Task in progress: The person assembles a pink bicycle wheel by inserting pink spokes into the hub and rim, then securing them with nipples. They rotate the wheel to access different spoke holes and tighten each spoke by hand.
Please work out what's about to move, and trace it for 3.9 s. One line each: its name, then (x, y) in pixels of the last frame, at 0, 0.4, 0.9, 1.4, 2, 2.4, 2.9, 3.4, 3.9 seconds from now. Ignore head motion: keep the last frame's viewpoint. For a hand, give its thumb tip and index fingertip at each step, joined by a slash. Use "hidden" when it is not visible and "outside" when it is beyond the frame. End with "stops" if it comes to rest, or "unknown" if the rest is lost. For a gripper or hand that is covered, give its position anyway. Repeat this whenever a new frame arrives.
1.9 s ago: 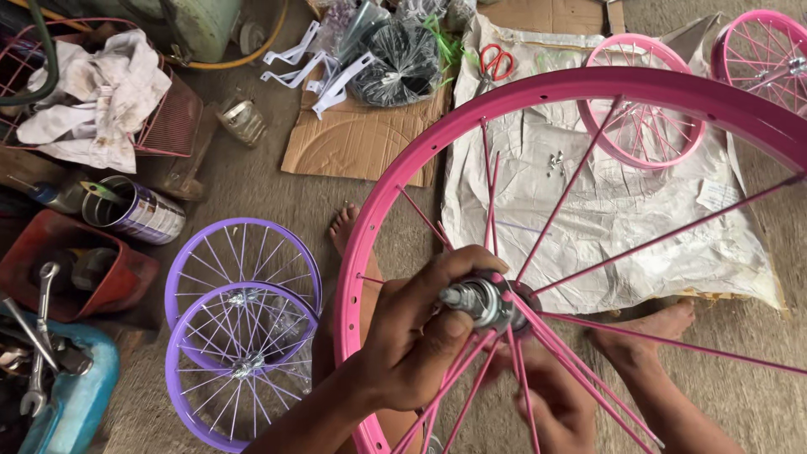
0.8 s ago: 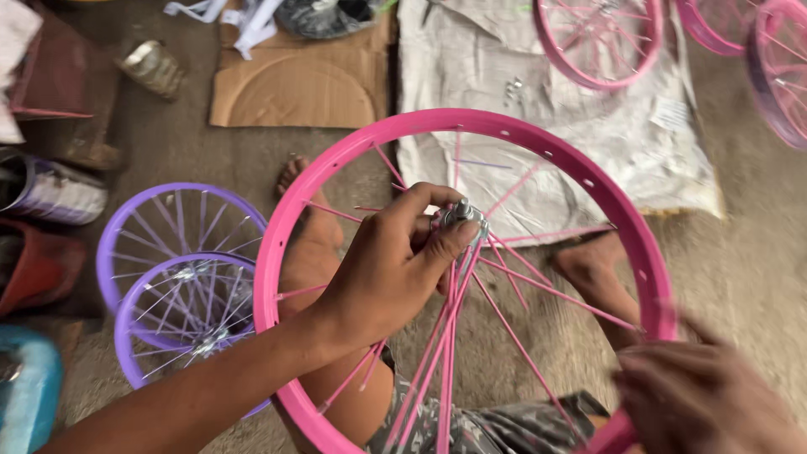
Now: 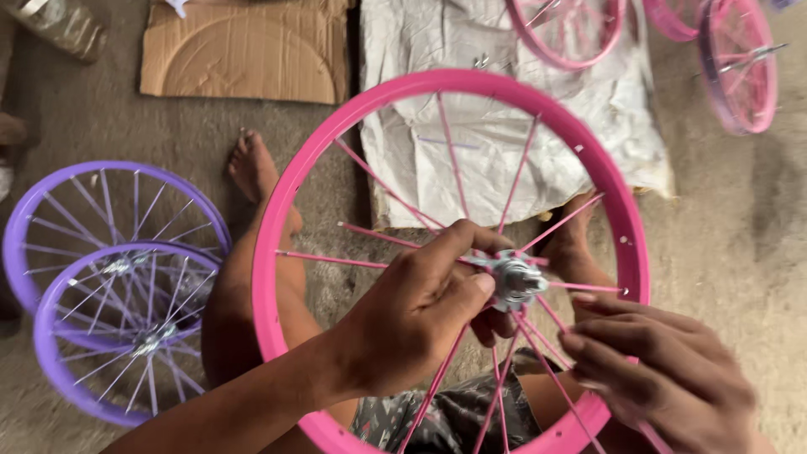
pink bicycle wheel with metal hub: (467, 271) (483, 285) (486, 293) (496, 259) (494, 258) (501, 248) (502, 253) (498, 250) (501, 245)
left hand: (493, 279)/(515, 262) (495, 323)/(535, 280) (494, 332)/(523, 289) (487, 302)/(513, 253) (509, 296)/(528, 245) (521, 279)/(536, 229) (523, 276)/(538, 234) (525, 277)/(537, 236) (523, 270)/(535, 227)
right hand: (577, 382)/(578, 341) (582, 346)/(593, 323) (568, 353)/(576, 319) (561, 351)/(576, 322) (568, 375)/(559, 336) (609, 363)/(629, 322) (656, 369)/(654, 329) (630, 330)/(631, 278) (608, 268)/(611, 240)

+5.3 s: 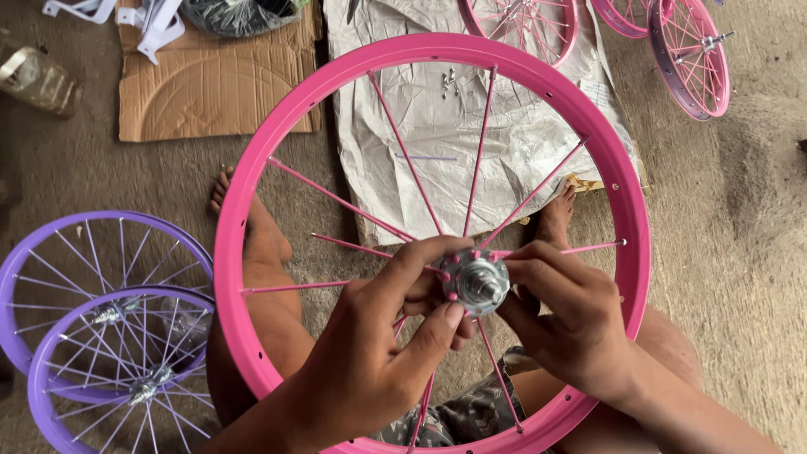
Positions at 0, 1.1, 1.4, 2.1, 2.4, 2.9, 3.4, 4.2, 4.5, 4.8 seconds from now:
pink bicycle wheel with metal hub: (448, 259) (421, 300) (435, 303) (444, 341) (469, 430) (466, 428) (458, 429) (460, 424) stops
left hand: (457, 310)/(472, 247) (411, 384)/(434, 310) (419, 360)/(445, 296) (413, 437)/(430, 341) outside/(460, 416) outside/(455, 422) outside/(454, 437) outside/(448, 437) outside/(447, 431) outside/(444, 432)
right hand: (497, 296)/(501, 272) (464, 367)/(469, 331) (501, 375)/(491, 346) (471, 423)/(462, 401) outside outside outside outside outside outside

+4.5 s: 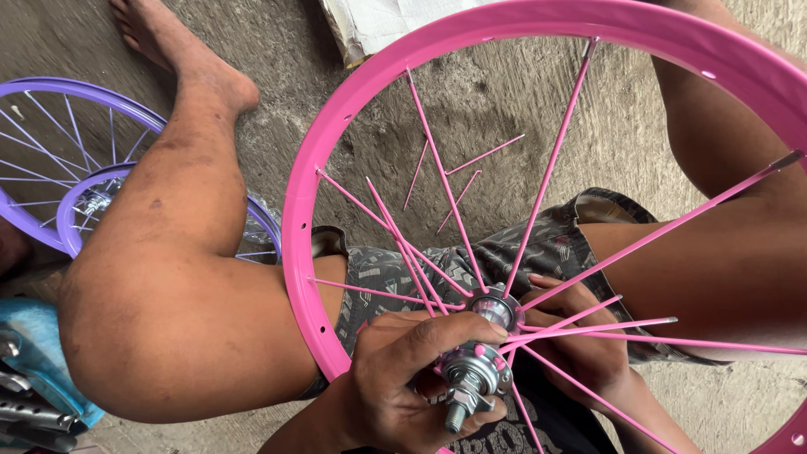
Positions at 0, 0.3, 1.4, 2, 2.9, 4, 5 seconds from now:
pink bicycle wheel with metal hub: (511, 313) (506, 312) (508, 308) (509, 303) (511, 234) (387, 56) outside
left hand: (506, 413)/(492, 330) (501, 410)/(489, 331) (502, 414)/(485, 330) (505, 409)/(492, 321) (512, 314)/(498, 226) (470, 156)/(476, 28) (362, 18)/outside
right hand: (516, 344)/(521, 321) (514, 343)/(524, 324) (509, 353)/(508, 318) (518, 348)/(516, 324) (720, 153)/(709, 106) unknown

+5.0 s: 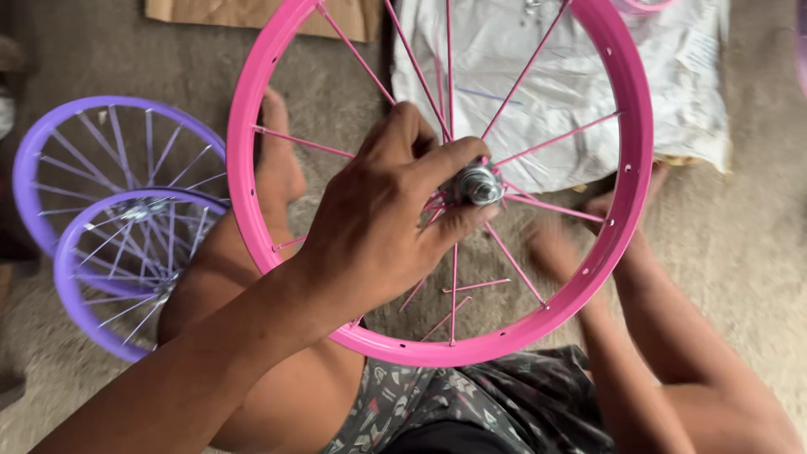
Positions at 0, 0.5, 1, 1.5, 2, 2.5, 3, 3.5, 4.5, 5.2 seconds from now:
pink bicycle wheel with metal hub: (448, 170) (385, 158) (427, 175) (437, 201) (442, 201) (440, 204) (427, 185) (379, 168) (395, 172) (438, 211)
pink spoke: (478, 285) (576, 259) (703, 226) (617, 210) (606, 224) (574, 203) hidden hidden hidden hidden
pink spoke: (444, 320) (444, 320) (444, 320) (444, 320) (444, 320) (444, 320) (444, 320) (427, 336) hidden (595, 229)
left hand: (491, 217)/(473, 151) (435, 176)/(409, 126) (479, 210)/(444, 160) (489, 217)/(447, 185) (479, 228)/(471, 182) (489, 239)/(481, 191) (483, 210)/(468, 161) (456, 190)/(423, 138) (458, 169)/(420, 133) (501, 250)/(473, 183)
right hand: (648, 161)/(677, 122) (680, 161)/(646, 120) (778, 244)/(725, 232) (637, 237)/(628, 198) (763, 259)/(677, 229) (538, 227)/(534, 201) (594, 181)/(679, 158) (653, 171)/(661, 150) (676, 184)/(667, 162) (767, 281)/(685, 244)

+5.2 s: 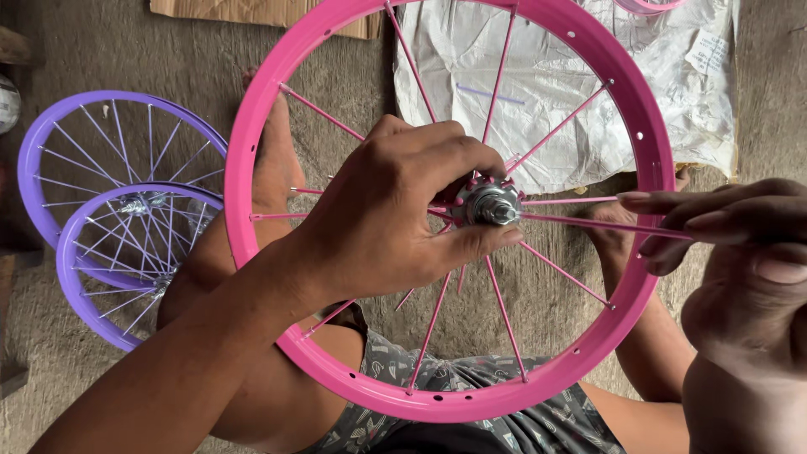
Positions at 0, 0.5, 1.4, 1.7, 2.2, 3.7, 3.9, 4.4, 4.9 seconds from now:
pink bicycle wheel with metal hub: (456, 204) (453, 208) (437, 199) (432, 201) (435, 202) (453, 210) (452, 210) (441, 203) (438, 207)
pink spoke: (405, 299) (405, 299) (405, 299) (397, 301) hidden (632, 272) (620, 259) (601, 217) hidden
left hand: (519, 244)/(491, 177) (521, 247)/(498, 177) (520, 240)/(485, 169) (515, 245)/(482, 174) (515, 240)/(485, 174) (533, 261)/(505, 192) (534, 256)/(504, 193) (520, 259)/(496, 193) (518, 255)/(497, 192)
right hand: (789, 279)/(703, 242) (738, 252)/(658, 231) (625, 195)/(616, 184) (630, 193)/(623, 182) (590, 208)/(584, 199) (578, 254)/(577, 222) (584, 267)/(591, 198) (583, 231)/(574, 228) (722, 179)/(715, 163)

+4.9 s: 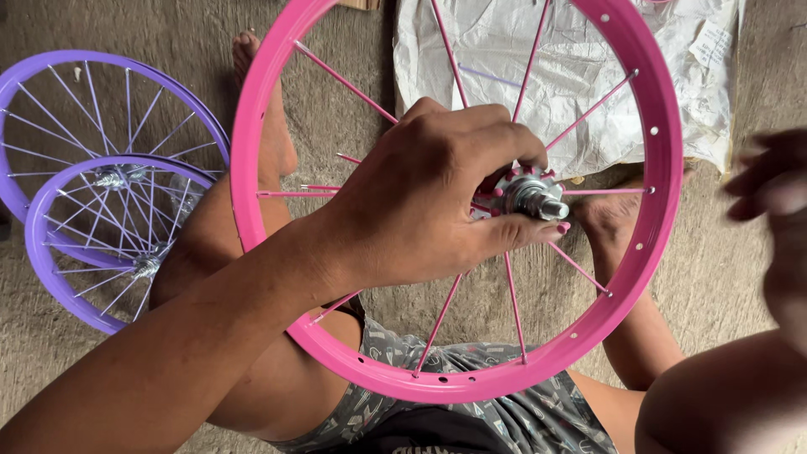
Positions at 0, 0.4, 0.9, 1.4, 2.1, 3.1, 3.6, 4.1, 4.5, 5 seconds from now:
pink bicycle wheel with metal hub: (467, 189) (461, 175) (489, 186) (522, 238) (553, 400) (479, 366) (484, 368) (494, 368) (500, 373) (501, 372)
left hand: (548, 242)/(531, 176) (551, 243)/(534, 164) (560, 243)/(550, 185) (592, 295)/(609, 254) outside/(588, 450) (489, 419)/(457, 386) (475, 412)/(464, 395) (485, 391)/(484, 377) (502, 363)/(490, 362) (486, 355)/(477, 357)
right hand: (739, 173)/(732, 158) (667, 223)/(633, 195) (718, 189)/(698, 153) (653, 140)/(645, 116) (660, 332)/(660, 307) (619, 352)/(636, 324) (593, 377)/(617, 323) (501, 396)/(495, 340) (526, 380)/(525, 346) (517, 373)/(513, 342)

